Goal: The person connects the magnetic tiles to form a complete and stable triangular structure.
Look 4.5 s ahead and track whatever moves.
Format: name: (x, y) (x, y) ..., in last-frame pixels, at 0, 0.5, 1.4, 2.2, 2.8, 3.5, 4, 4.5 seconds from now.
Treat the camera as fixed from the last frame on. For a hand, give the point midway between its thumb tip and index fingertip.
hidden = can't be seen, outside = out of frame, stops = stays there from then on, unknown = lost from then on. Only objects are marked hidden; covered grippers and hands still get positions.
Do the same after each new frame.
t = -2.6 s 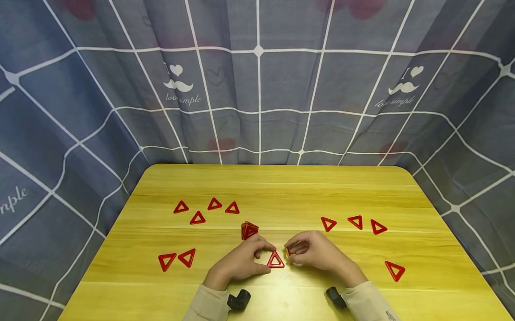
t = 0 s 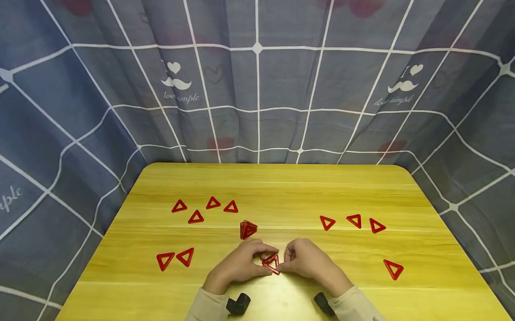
red triangular magnetic tile: (327, 222) (327, 222) (327, 222) (322, 228) (298, 251) (282, 261) stops
right hand: (281, 271) (298, 258) (324, 225) (319, 233) (294, 256) (278, 268) stops

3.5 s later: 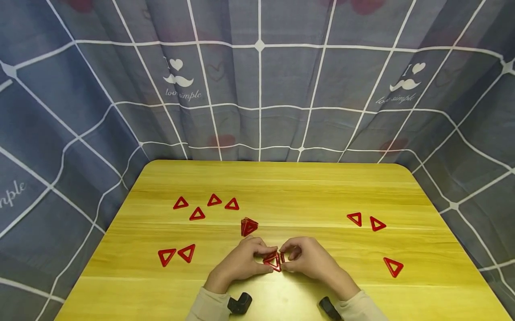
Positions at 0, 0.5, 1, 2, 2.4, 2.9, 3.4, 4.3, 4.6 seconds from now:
right hand: (279, 265) (278, 264) (277, 265) (282, 257) (309, 251) (359, 248) (388, 262) (390, 269) (387, 264)

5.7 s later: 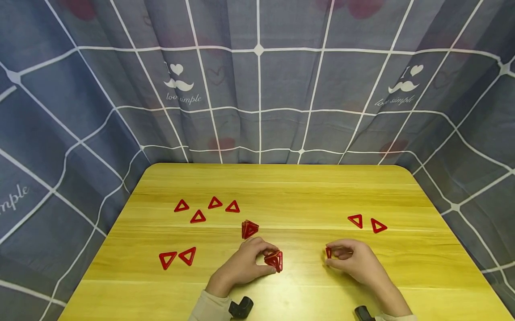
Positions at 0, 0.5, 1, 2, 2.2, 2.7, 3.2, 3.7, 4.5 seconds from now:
red triangular magnetic tile: (274, 262) (274, 262) (273, 262) (275, 260) (279, 257) (284, 250) (291, 236) (296, 227) (296, 223)
red triangular magnetic tile: (271, 259) (272, 259) (271, 259) (273, 257) (276, 253) (280, 246) (288, 233) (292, 225) (293, 220)
red triangular magnetic tile: (278, 261) (279, 261) (278, 261) (277, 259) (280, 256) (285, 250) (293, 236) (298, 227) (298, 223)
red triangular magnetic tile: (328, 252) (301, 254) (284, 257) (281, 256) (283, 252) (287, 244) (293, 231) (298, 223) (298, 218)
left hand: (276, 263) (276, 263) (277, 263) (276, 260) (275, 258) (274, 259) (261, 257) (204, 252) (189, 258)
right hand: (325, 257) (298, 259) (281, 262) (278, 263) (281, 258) (287, 249) (295, 238) (300, 230) (300, 225)

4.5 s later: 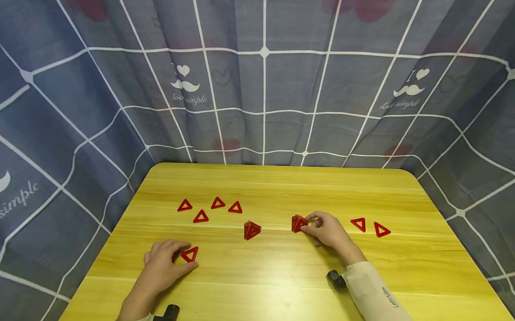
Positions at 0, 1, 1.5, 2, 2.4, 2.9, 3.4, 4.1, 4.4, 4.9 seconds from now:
red triangular magnetic tile: (191, 255) (215, 254) (244, 258) (271, 265) (278, 268) stops
left hand: (192, 258) (213, 258) (243, 263) (270, 270) (278, 271) (274, 267) stops
right hand: (303, 227) (303, 227) (303, 228) (303, 227) (303, 227) (303, 228) (316, 229) (360, 226) stops

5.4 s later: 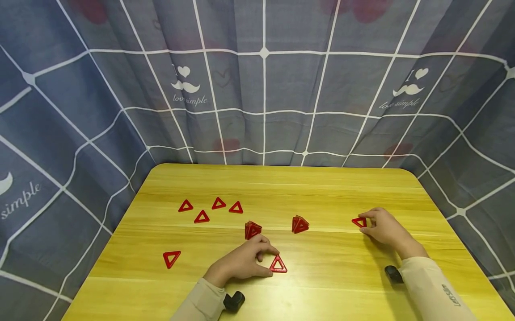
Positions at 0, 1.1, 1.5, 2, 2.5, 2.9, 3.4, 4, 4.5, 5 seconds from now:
red triangular magnetic tile: (360, 222) (341, 230) (321, 240) (296, 250) (290, 253) (285, 258) stops
right hand: (360, 226) (339, 234) (319, 244) (294, 255) (286, 259) (282, 263) (284, 263) (285, 268) (285, 269) (292, 261)

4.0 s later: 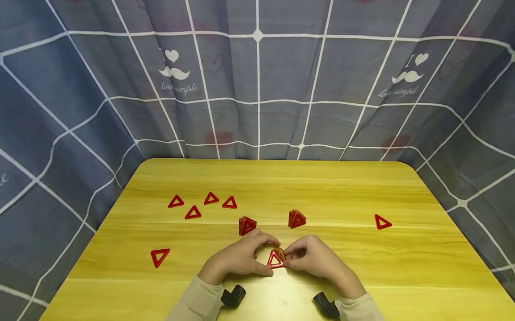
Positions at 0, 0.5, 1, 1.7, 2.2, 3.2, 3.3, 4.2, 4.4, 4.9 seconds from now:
red triangular magnetic tile: (382, 222) (382, 222) (382, 222) (382, 222) (382, 222) (369, 224) (365, 226) (314, 251) (305, 254) (289, 259)
right hand: (282, 265) (281, 267) (289, 258) (381, 221) (382, 224) (367, 228) (362, 230) (311, 255) (302, 260) (286, 266)

